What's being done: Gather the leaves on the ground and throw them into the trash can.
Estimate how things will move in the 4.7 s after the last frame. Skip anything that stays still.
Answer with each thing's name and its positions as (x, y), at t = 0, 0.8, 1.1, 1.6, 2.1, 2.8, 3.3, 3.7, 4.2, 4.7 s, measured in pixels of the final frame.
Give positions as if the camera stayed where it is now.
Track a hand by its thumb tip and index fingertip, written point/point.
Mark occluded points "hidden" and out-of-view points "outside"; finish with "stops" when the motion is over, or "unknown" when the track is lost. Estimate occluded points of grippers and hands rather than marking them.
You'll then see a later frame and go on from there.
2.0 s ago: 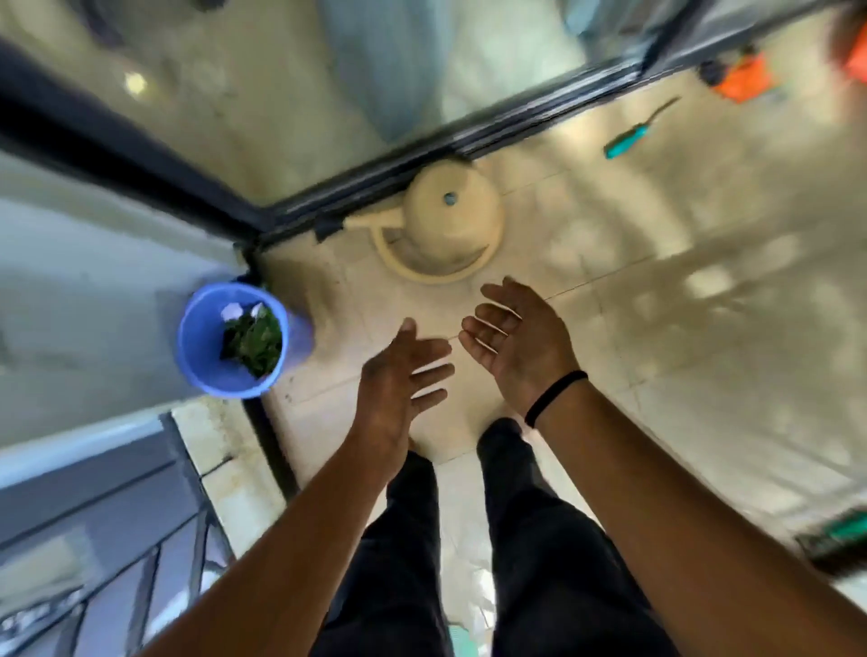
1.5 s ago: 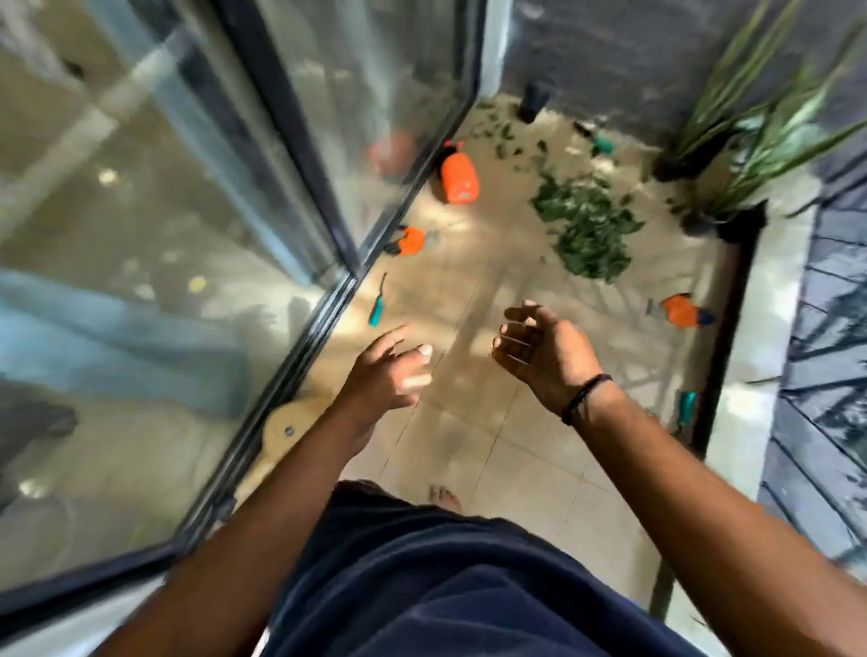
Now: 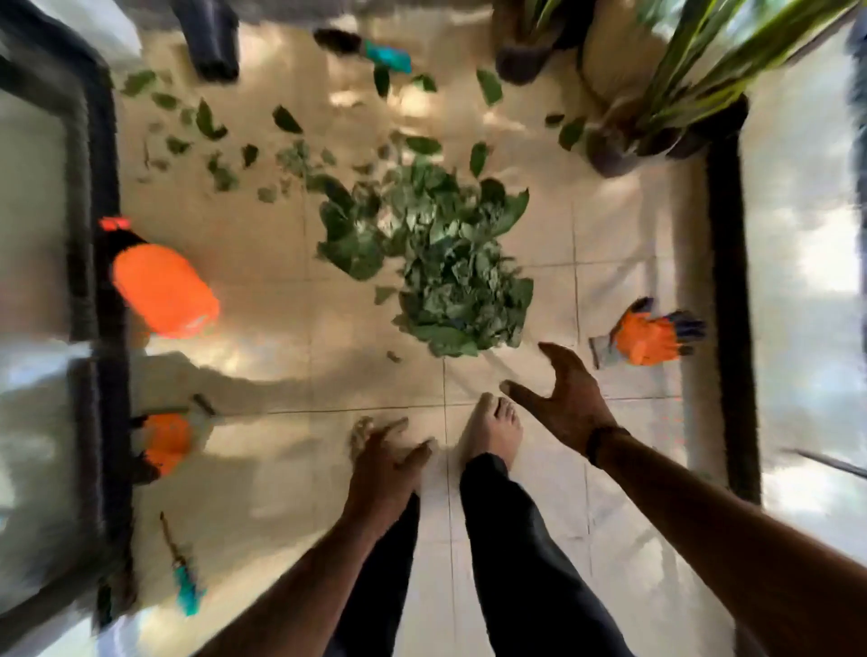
pile of green leaves: (440, 257) (440, 236) (433, 243) (419, 227) (426, 234) (425, 238) (421, 248) stops
handful of green leaves: hidden hidden hidden hidden hidden hidden (436, 207) (418, 150) (407, 166) (391, 170)
left hand: (436, 417)/(407, 406) (421, 273)/(374, 250) (424, 266)/(374, 249) (409, 259)/(377, 249) (401, 269)/(378, 253) (388, 237)/(368, 220) (403, 203)/(397, 195) (377, 154)/(378, 183) (382, 167)/(383, 163) (370, 129)/(400, 140)
right hand: (498, 378)/(537, 343) (459, 301)/(492, 252) (467, 298)/(488, 264) (451, 247)/(456, 211) (447, 317)/(432, 297) (465, 247)/(478, 206) (474, 214)/(460, 203) (430, 140)/(430, 112) (411, 158)/(416, 131) (375, 156)/(385, 147)

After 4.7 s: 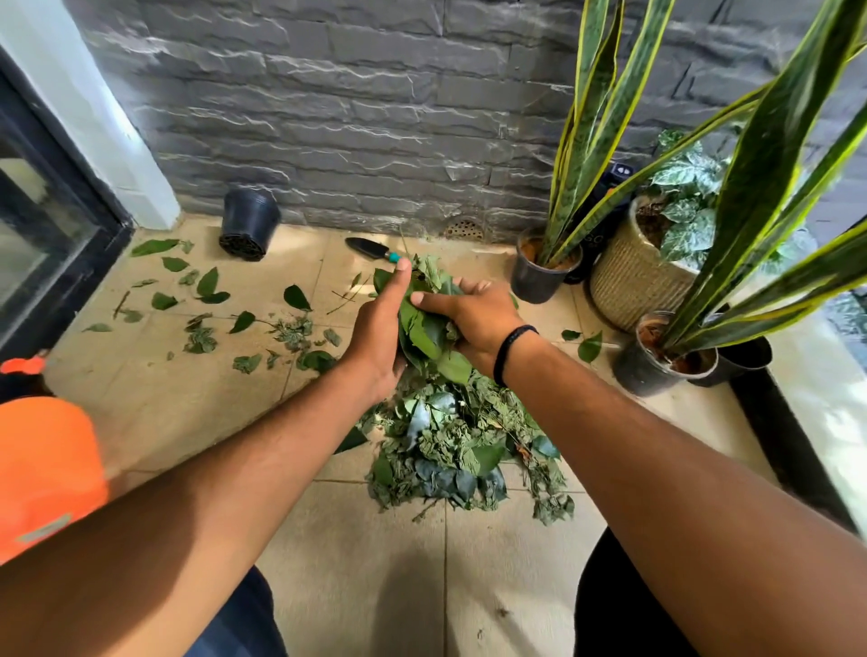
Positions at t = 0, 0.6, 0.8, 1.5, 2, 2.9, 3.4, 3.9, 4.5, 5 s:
handful of green leaves: (427, 322) (413, 314) (407, 310) (406, 305) (426, 302) (399, 312) (367, 381) (427, 515) hidden hidden
left hand: (415, 266)/(443, 291) (405, 301)/(385, 301) (406, 307)/(392, 300) (403, 298)/(390, 305) (425, 279)/(435, 288) (392, 299)/(368, 305) (346, 359)/(352, 370) (425, 454)/(423, 448) unknown
right hand: (410, 302)/(424, 295) (445, 316)/(455, 307) (471, 340)/(470, 338) (452, 396)/(452, 392) (445, 320)/(445, 311) (419, 427)/(421, 426) (409, 399)/(400, 391) (487, 455)/(456, 445) unknown

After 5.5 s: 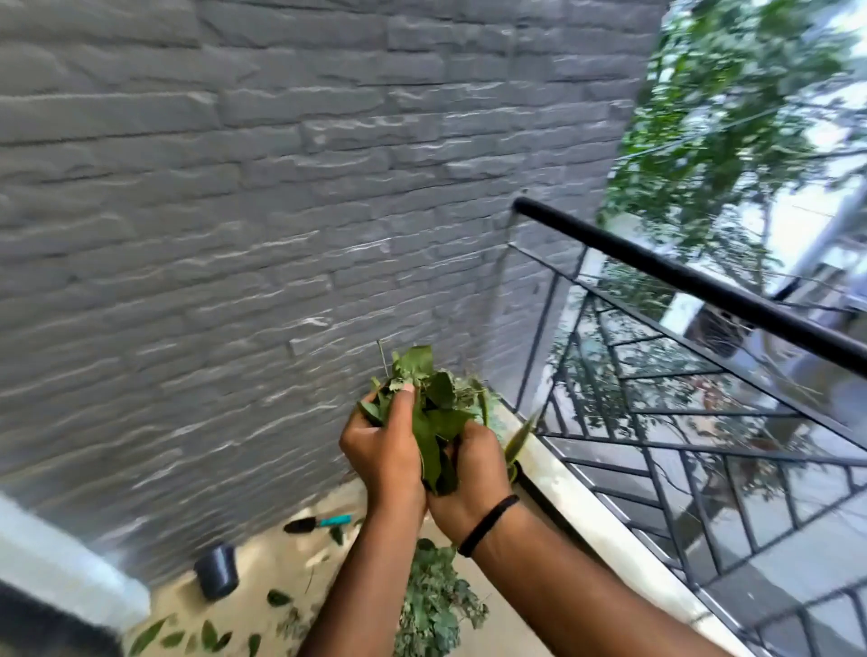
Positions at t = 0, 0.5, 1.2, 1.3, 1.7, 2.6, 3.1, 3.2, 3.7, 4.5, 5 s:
handful of green leaves: (427, 410) outside hidden hidden hidden hidden hidden hidden hidden hidden hidden
left hand: (415, 388)/(412, 387) outside unknown
right hand: (447, 418)/(421, 404) outside unknown

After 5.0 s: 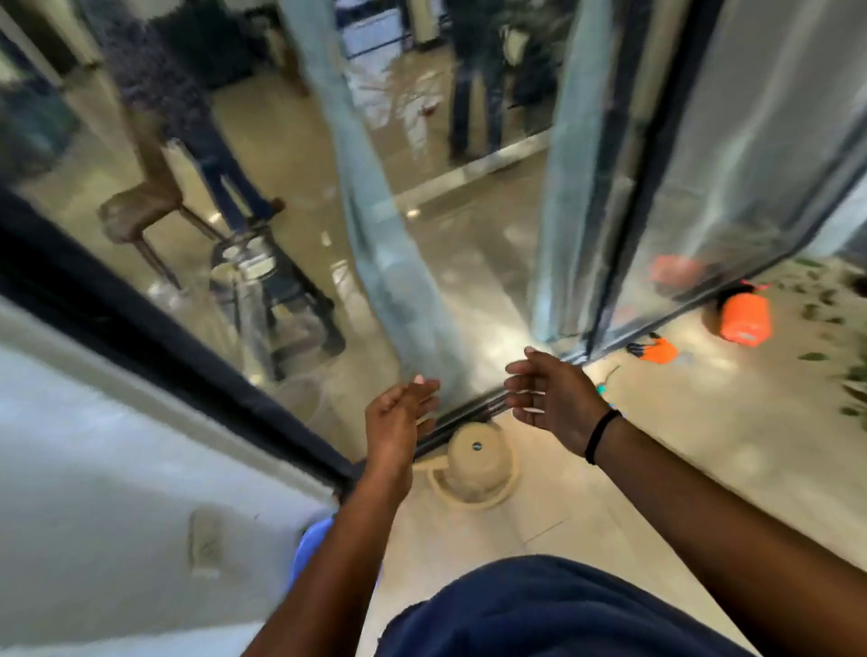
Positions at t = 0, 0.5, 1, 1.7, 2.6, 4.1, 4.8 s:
left hand: (439, 383)/(450, 389) (814, 358)/(818, 353) outside outside outside outside/(866, 402) outside
right hand: (538, 353)/(525, 373) outside outside outside outside outside outside

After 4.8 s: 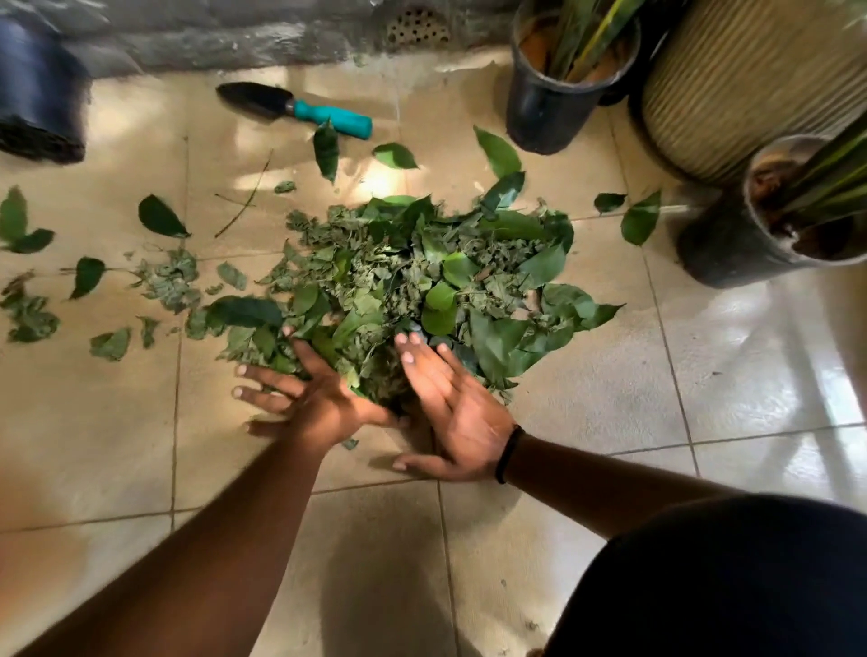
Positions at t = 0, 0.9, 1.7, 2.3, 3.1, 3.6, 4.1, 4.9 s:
pile of green leaves: (420, 291) (405, 287) (410, 300) (405, 313) (416, 320) (382, 298) (375, 311) (375, 311)
left hand: (417, 406)/(285, 340) (424, 397)/(288, 338) (411, 410)/(284, 341) (410, 409)/(277, 338) (409, 406)/(278, 338) (395, 400)/(283, 344) (298, 360)/(244, 264) (85, 316)/(31, 300)
right hand: (399, 434)/(419, 342) (474, 241)/(489, 198) (350, 196)/(361, 157) (304, 216)/(325, 182) (266, 273)/(276, 238) (244, 369)/(197, 266) unknown

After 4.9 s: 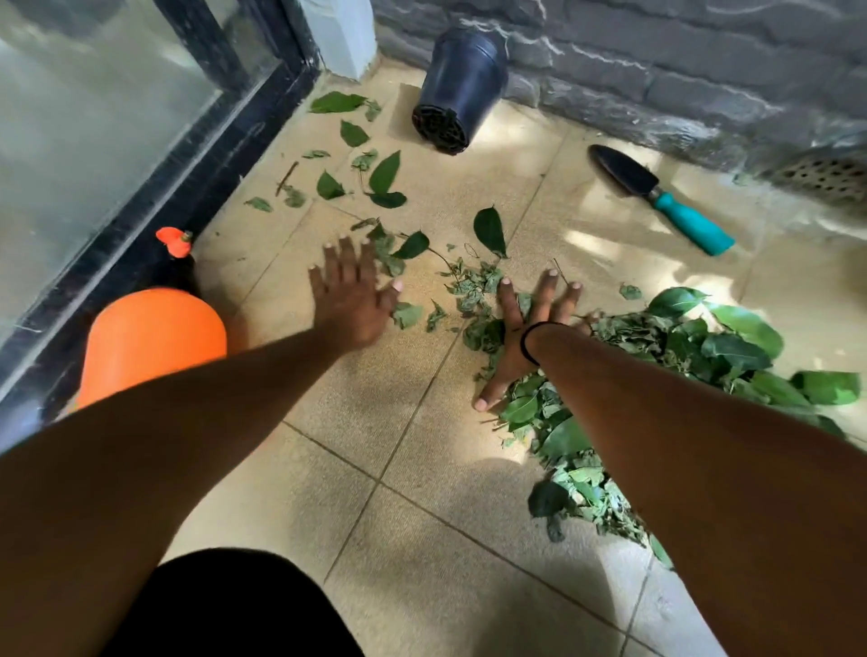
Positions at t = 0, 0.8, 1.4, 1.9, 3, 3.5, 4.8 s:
pile of green leaves: (623, 406) (623, 406) (623, 406) (623, 406) (623, 406) (623, 406) (657, 449)
left hand: (399, 282)/(365, 245) (405, 273)/(386, 218) (418, 288)/(361, 248) (383, 311)/(301, 234) (380, 289)/(302, 201) (376, 290)/(305, 202) (505, 382)/(494, 318)
right hand: (474, 409)/(506, 281) (468, 400)/(507, 274) (474, 399)/(511, 272) (474, 400)/(508, 274) (346, 175)/(352, 165) (373, 232)/(381, 194) (644, 366)/(647, 325)

